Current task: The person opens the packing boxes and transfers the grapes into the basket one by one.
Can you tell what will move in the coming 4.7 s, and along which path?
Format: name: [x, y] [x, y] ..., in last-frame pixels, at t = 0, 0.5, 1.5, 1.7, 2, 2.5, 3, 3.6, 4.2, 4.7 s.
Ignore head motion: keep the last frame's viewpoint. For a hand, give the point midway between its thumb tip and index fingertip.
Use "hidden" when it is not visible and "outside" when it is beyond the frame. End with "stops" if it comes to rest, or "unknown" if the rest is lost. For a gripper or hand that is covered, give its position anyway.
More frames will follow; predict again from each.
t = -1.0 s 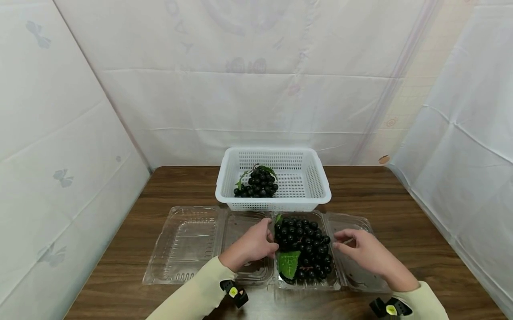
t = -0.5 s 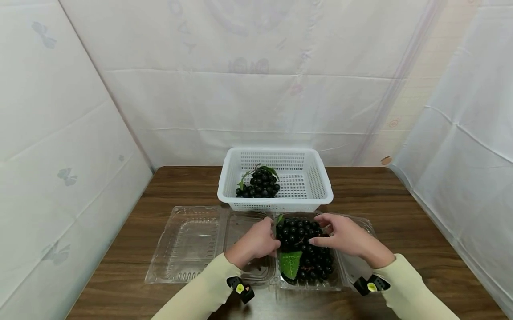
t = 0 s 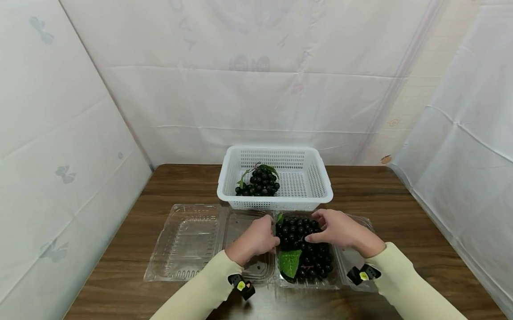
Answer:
large bunch of black grapes with green leaves: [304, 248] [305, 251] [306, 251] [306, 251] [306, 252] [306, 251] [307, 247] [310, 236] [312, 216] [312, 197]
right hand: [302, 229] [298, 232] [292, 235] [292, 235] [291, 237] [292, 236] [292, 229] [296, 217] [298, 195] [297, 175]

